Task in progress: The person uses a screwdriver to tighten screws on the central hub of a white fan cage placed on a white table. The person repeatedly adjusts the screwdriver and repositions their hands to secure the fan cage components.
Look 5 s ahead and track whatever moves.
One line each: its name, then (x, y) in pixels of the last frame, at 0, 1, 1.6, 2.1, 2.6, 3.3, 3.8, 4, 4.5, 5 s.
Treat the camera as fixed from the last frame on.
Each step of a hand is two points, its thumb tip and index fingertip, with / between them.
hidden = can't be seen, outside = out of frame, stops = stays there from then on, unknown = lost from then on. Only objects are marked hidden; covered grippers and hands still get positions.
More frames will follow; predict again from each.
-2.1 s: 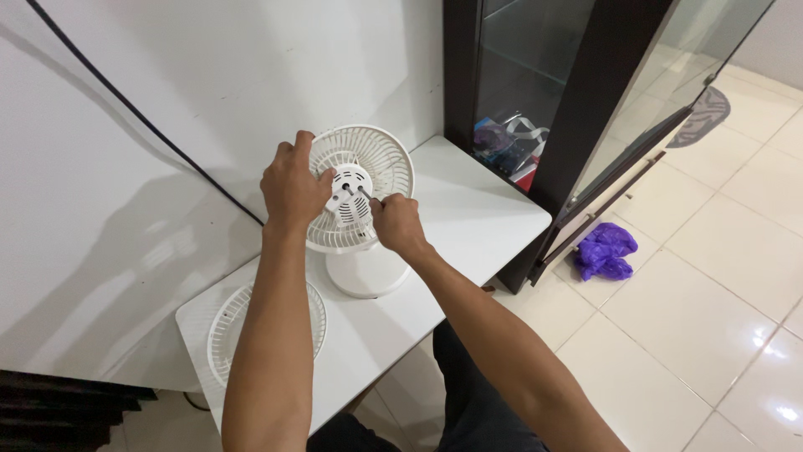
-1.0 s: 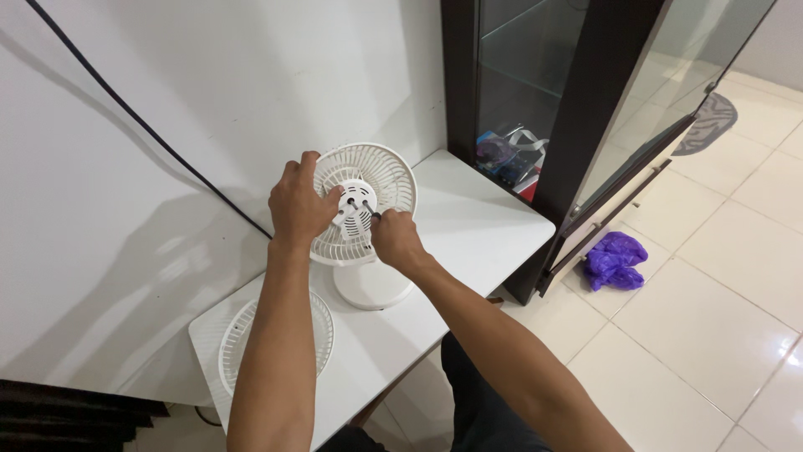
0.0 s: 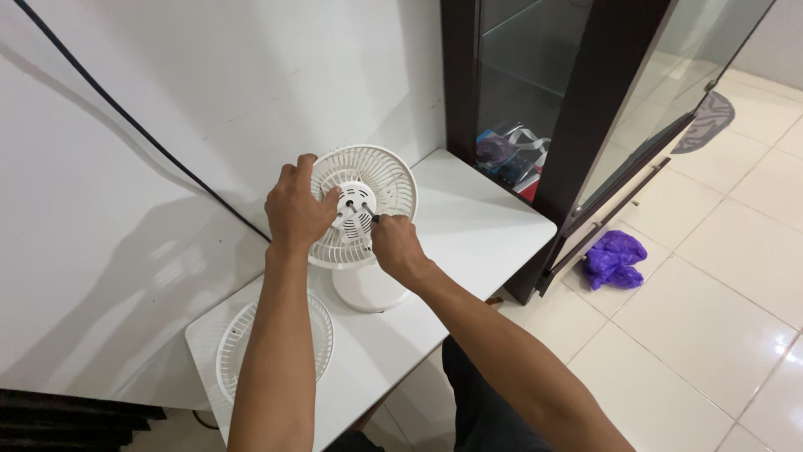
right hand: (376, 228)/(379, 237) (376, 234)/(376, 235) (370, 229)/(384, 225) (371, 222)/(381, 233) (371, 223)/(382, 235) (372, 222)/(384, 231) (375, 214)/(375, 230) (378, 215)/(373, 229) (373, 213)/(373, 229) (370, 221)/(374, 233)

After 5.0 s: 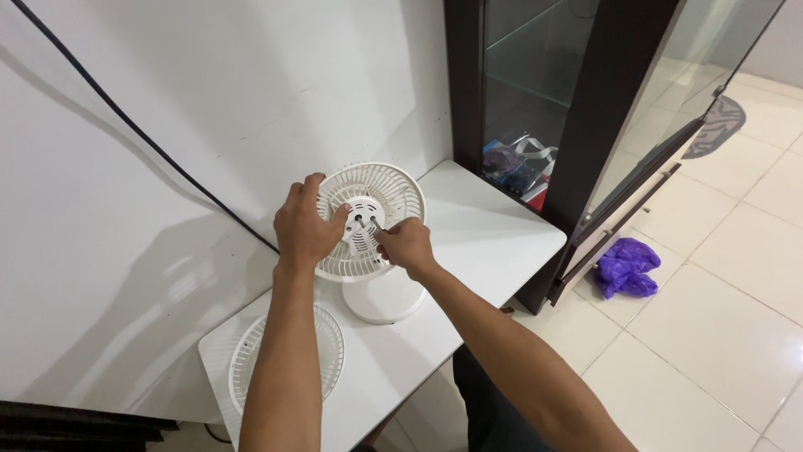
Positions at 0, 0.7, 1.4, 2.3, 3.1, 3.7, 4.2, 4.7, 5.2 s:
black-handled screwdriver: (380, 232) (382, 237) (381, 245) (387, 238) (389, 255) (383, 259) (370, 256) (373, 243) (373, 240)
left hand: (346, 208)/(323, 176) (344, 208)/(323, 179) (342, 205)/(321, 174) (343, 206)/(322, 178) (331, 213)/(301, 180) (380, 266)/(392, 266) (374, 263)/(374, 253) (377, 250)/(385, 251) (371, 244)/(376, 246)
right hand: (376, 233)/(381, 245) (380, 227)/(379, 234) (371, 230)/(374, 247) (386, 225)/(384, 234) (390, 240)/(381, 254) (402, 215)/(418, 204) (394, 214)/(390, 204) (398, 218)/(393, 214) (399, 218)/(393, 215)

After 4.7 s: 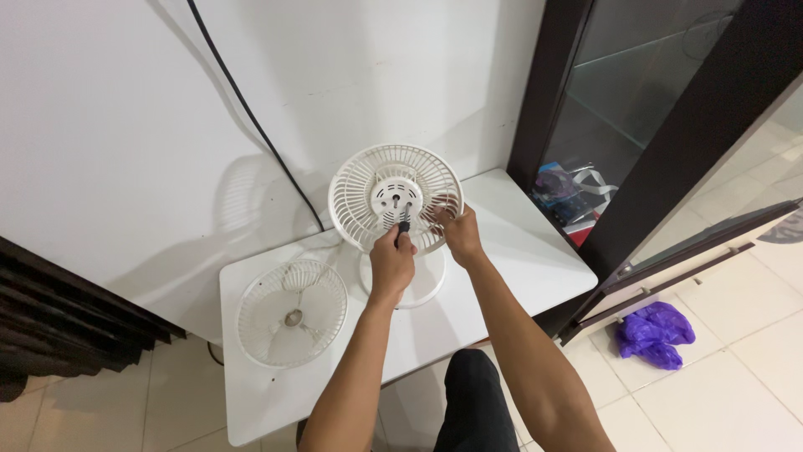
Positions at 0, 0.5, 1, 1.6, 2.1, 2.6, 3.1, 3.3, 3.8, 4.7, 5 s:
left hand: (406, 233)/(413, 237) (402, 227)/(406, 230) (406, 223)/(414, 220) (410, 225)/(406, 212) (413, 237)/(404, 213) (401, 223)/(406, 222) (406, 227)/(412, 218) (401, 224)/(408, 218) (409, 220)/(416, 215) (401, 223)/(408, 219) (404, 225)/(409, 221)

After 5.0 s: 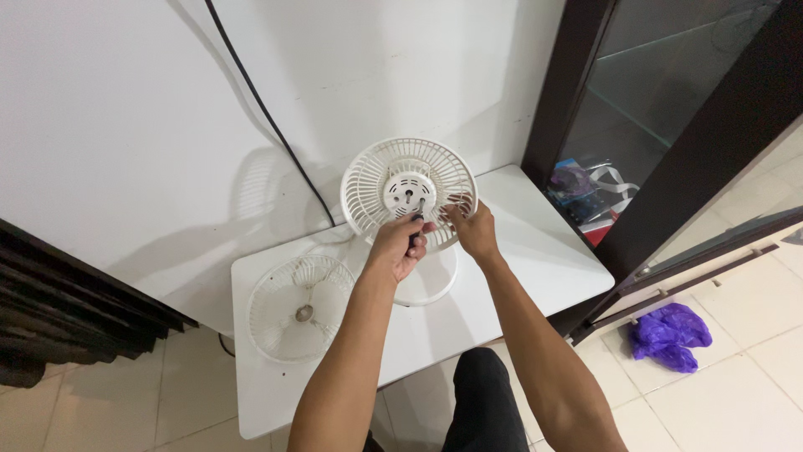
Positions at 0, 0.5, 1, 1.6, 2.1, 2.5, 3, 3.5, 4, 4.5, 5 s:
left hand: (417, 222)/(423, 217) (414, 227)/(403, 219) (437, 242)/(420, 234) (428, 243)/(426, 229) (428, 244)/(425, 232) (430, 248)/(433, 232) (427, 244)/(431, 235) (429, 245)/(424, 233) stops
right hand: (450, 204)/(453, 197) (422, 206)/(417, 229) (427, 208)/(412, 223) (431, 210)/(418, 222) (433, 213)/(417, 219) (435, 209)/(423, 219) (429, 214)/(420, 221) (428, 217)/(419, 222) (430, 218)/(418, 228) stops

